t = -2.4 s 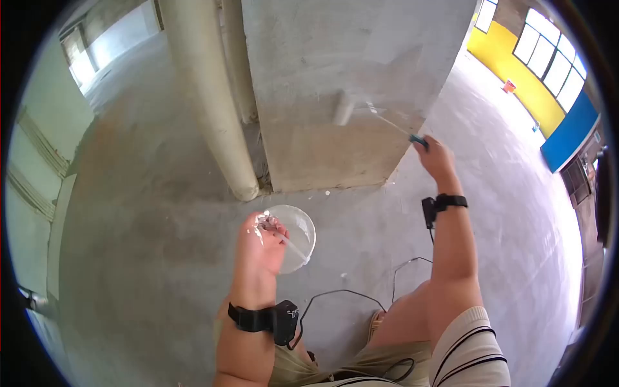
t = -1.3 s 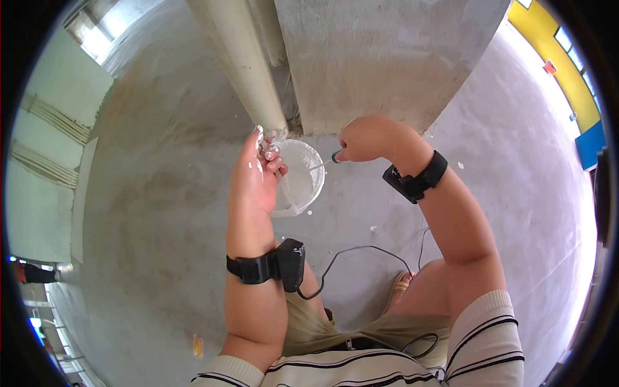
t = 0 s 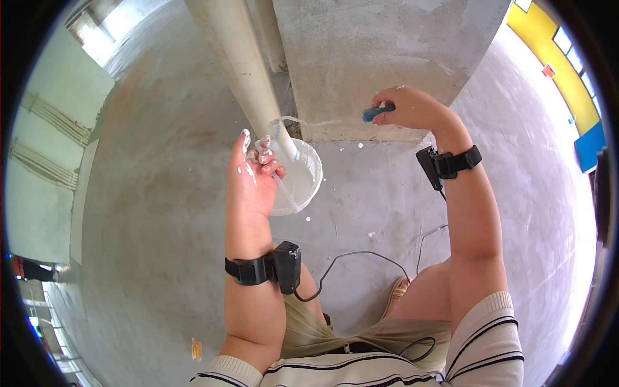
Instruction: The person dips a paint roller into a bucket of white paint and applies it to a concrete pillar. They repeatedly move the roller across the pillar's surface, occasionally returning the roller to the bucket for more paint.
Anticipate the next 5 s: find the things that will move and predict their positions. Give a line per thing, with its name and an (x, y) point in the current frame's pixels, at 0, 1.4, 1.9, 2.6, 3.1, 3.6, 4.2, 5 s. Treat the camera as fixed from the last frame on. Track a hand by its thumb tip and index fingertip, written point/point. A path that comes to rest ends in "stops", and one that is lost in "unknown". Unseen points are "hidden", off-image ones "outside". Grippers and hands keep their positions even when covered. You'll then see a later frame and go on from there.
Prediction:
small paint roller with blue handle: (285, 141) (374, 45) (286, 41) (433, 71) (320, 21) (442, 89) (390, 3) (445, 73)
right hand: (378, 122)/(378, 110) (461, 86)/(463, 80) (384, 64)/(389, 59) (483, 132)/(488, 133) (423, 59)/(430, 60) (475, 154)/(477, 164) (450, 84)/(453, 94) (444, 141)/(442, 149)

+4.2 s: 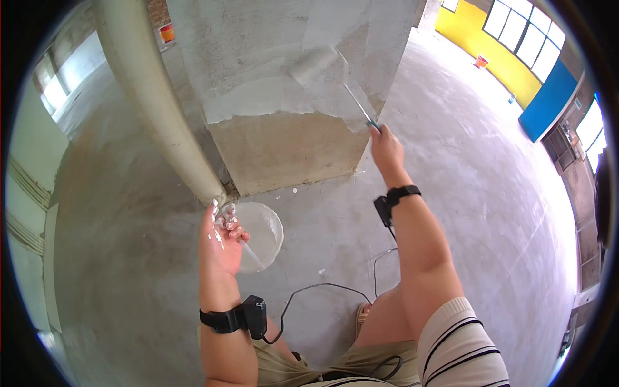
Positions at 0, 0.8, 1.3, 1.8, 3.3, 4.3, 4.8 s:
small paint roller with blue handle: (314, 64) (370, 113) (416, 49) (370, 102) (249, 95) (219, 99) (243, 146)
white plastic paint bucket: (252, 237) (251, 232) (249, 229) (248, 229) (243, 230) (216, 232) (207, 239)
right hand: (371, 127)/(377, 134) (377, 174)/(377, 180) (403, 119)/(393, 127) (366, 169)/(366, 172) (317, 139)/(325, 138) (253, 178)/(258, 180) (275, 208)/(280, 209)

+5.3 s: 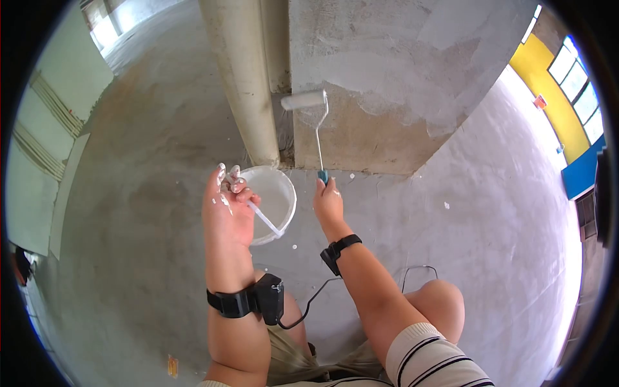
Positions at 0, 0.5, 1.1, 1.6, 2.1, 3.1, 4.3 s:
small paint roller with blue handle: (303, 100) (322, 141) (320, 67) (324, 121) (331, 114) (333, 129) (366, 45)
white plastic paint bucket: (263, 204) (262, 210) (269, 207) (270, 208) (274, 208) (274, 211) (278, 214)
left hand: (220, 164)/(236, 172) (220, 165)/(236, 173) (230, 163)/(244, 172) (229, 164)/(246, 173) (234, 164)/(250, 173) (233, 167)/(249, 176) (238, 167)/(254, 176)
right hand: (319, 177)/(325, 179) (334, 206)/(339, 212) (330, 158)/(334, 161) (341, 198)/(344, 202) (337, 190)/(340, 193) (352, 200)/(354, 205) (364, 142)/(357, 153)

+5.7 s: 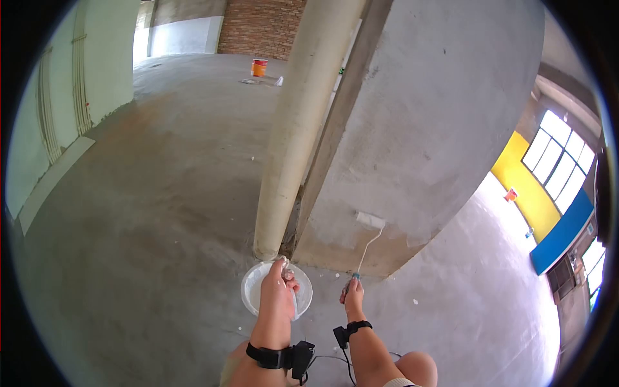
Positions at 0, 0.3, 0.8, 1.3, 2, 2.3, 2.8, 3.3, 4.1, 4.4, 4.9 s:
small paint roller with blue handle: (370, 221) (389, 211) (418, 164) (449, 150) (395, 176) (378, 187) (347, 254) (378, 175) (371, 240) (363, 249) (396, 199)
white plastic paint bucket: (277, 289) (274, 293) (283, 291) (297, 297) (314, 302) (316, 301) (321, 305) (330, 304) stops
left hand: (281, 257)/(285, 268) (286, 259)/(289, 269) (286, 260)/(289, 270) (279, 263)/(287, 271) (293, 267)/(297, 276) (291, 274)/(296, 282) (301, 273)/(305, 280) (310, 274)/(312, 280) stops
right hand: (356, 277)/(348, 283) (366, 271)/(362, 278) (404, 244)/(397, 251) (416, 233)/(409, 238) (381, 252)/(374, 252) (372, 260)/(370, 258) (346, 306)/(346, 307) (377, 255)/(376, 254) (354, 296)/(352, 296) (354, 301)/(355, 303) (386, 268)/(386, 267)

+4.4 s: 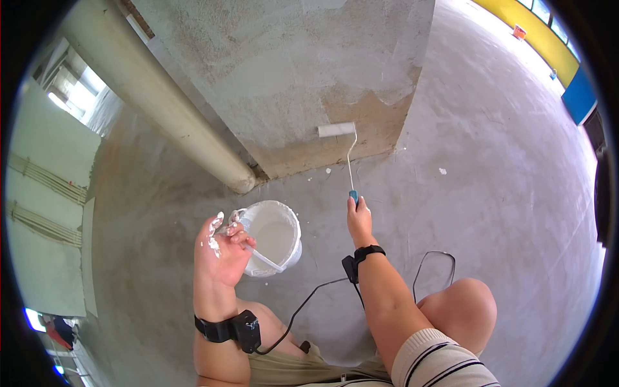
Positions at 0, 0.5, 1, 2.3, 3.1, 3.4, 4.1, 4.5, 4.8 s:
small paint roller with blue handle: (337, 130) (321, 55) (331, 116) (377, 36) (382, 102) (418, 74) (432, 69) (389, 15) (252, 85)
white plastic paint bucket: (268, 238) (269, 235) (271, 239) (275, 235) (270, 235) (273, 234) (276, 234) (243, 229) (234, 229)
left hand: (218, 215)/(232, 219) (220, 215)/(234, 216) (220, 214)/(233, 215) (221, 215)/(236, 216) (222, 214)/(237, 215) (224, 213)/(237, 213) (221, 211)/(236, 213) (209, 209)/(222, 211) (193, 208)/(207, 209)
right hand: (350, 198)/(357, 197) (354, 148)/(361, 145) (349, 189)/(354, 189) (376, 131)/(364, 143) (365, 169)/(350, 182) (392, 140)/(375, 151) (404, 127)/(383, 137) (401, 117)/(389, 134) (360, 155)/(368, 143)

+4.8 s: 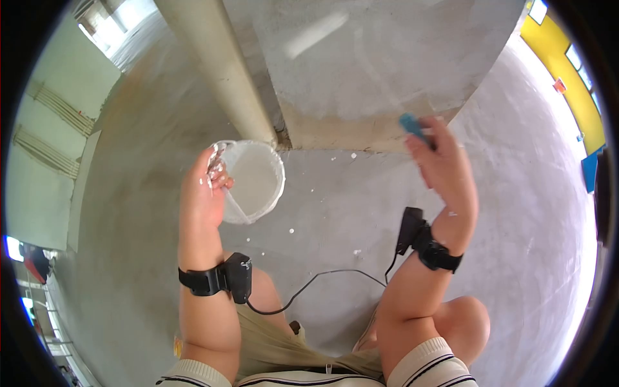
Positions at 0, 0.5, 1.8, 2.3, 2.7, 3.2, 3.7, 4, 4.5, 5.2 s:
small paint roller with blue handle: (316, 35) (270, 175) (265, 201) (267, 198) (273, 181) (269, 161) (268, 151) (276, 137) (486, 51) (444, 104)
white plastic paint bucket: (249, 182) (272, 188) (272, 194) (274, 196) (272, 198) (277, 198) (277, 200) (279, 198) (285, 199) (291, 200)
left hand: (210, 146)/(224, 152) (235, 155)/(248, 162) (242, 155)/(252, 164) (239, 157)/(250, 165) stops
right hand: (408, 139)/(416, 130) (369, 188)/(371, 177) (325, 203)/(340, 202) (343, 199)/(356, 192) (366, 191)/(371, 176) (365, 179)/(367, 160) (368, 176)/(370, 157) (382, 174)/(383, 163) (457, 145)/(447, 141) (419, 169)/(411, 167)

